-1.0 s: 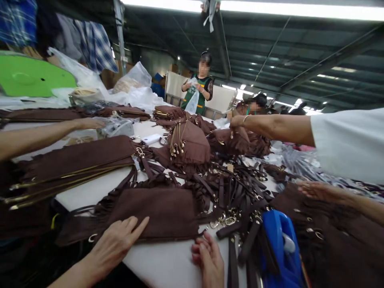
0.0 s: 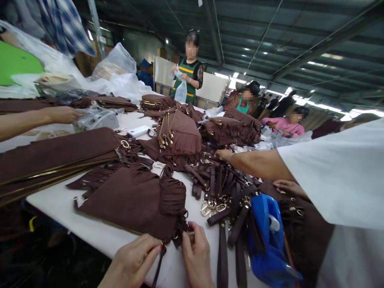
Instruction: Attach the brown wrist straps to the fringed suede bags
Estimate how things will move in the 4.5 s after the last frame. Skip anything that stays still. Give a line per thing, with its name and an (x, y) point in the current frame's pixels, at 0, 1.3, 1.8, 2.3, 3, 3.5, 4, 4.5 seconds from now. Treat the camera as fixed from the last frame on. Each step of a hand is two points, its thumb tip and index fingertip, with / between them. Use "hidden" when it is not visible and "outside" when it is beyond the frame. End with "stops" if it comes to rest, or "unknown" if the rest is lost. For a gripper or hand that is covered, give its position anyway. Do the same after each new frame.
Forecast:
brown fringed suede bag: (132, 200) (131, 203) (131, 203) (131, 203) (131, 203) (130, 206) (124, 212) (121, 216)
brown wrist strap with clasp: hidden (190, 265) (182, 285) (179, 281) (183, 257) (184, 250) (186, 225) (188, 227)
left hand: (161, 241)/(162, 247) outside (179, 251)/(179, 260) (173, 261)/(174, 268) (169, 241)/(175, 225) (168, 218)/(173, 215) (169, 228)/(177, 225) (168, 226)/(176, 220)
right hand: (189, 231)/(188, 223) (194, 241)/(190, 233) (184, 261)/(170, 254) unknown

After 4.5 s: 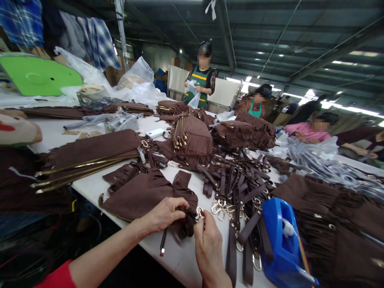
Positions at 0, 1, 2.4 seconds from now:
brown fringed suede bag: (147, 198) (138, 197) (139, 198)
brown wrist strap with clasp: (200, 218) (196, 243) (187, 221)
left hand: (183, 215)/(190, 211) (176, 221)/(180, 213) (175, 226)/(179, 223)
right hand: (202, 217)/(197, 214) (191, 210)/(187, 216) (187, 221)/(182, 215)

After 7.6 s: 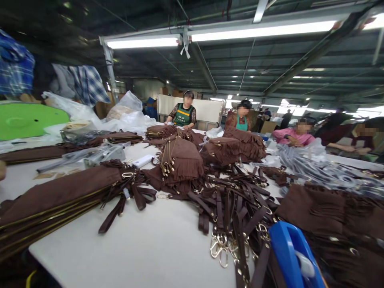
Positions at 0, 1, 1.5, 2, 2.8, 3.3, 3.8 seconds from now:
brown fringed suede bag: (186, 158) (185, 156) (178, 167) (151, 236) (122, 274) (124, 271) (124, 271)

